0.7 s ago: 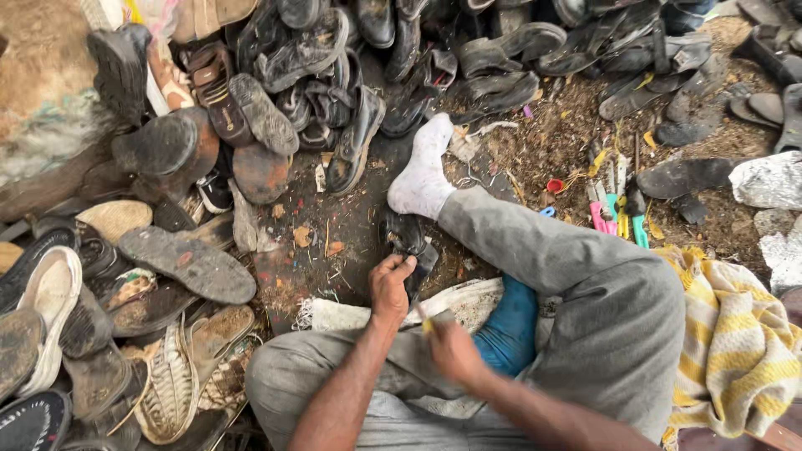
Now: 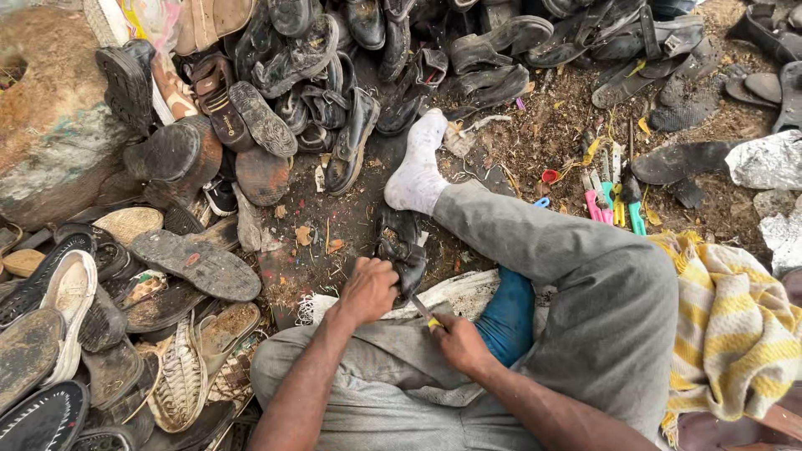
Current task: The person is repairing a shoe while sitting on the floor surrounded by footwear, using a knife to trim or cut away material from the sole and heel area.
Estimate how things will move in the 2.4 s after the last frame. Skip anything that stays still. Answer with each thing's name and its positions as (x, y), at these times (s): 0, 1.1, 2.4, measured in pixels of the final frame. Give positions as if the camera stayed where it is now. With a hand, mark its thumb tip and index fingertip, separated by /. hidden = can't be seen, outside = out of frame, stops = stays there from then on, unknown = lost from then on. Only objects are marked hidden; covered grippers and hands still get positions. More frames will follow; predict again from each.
black leather shoe: (402, 251) (417, 239) (393, 247)
yellow-handled knife: (427, 316) (444, 308) (419, 218)
left hand: (398, 289)/(394, 287) (431, 249)/(425, 262) (382, 283)/(387, 282)
right hand: (435, 329)/(432, 316) (449, 326)/(449, 314) (418, 244)/(423, 228)

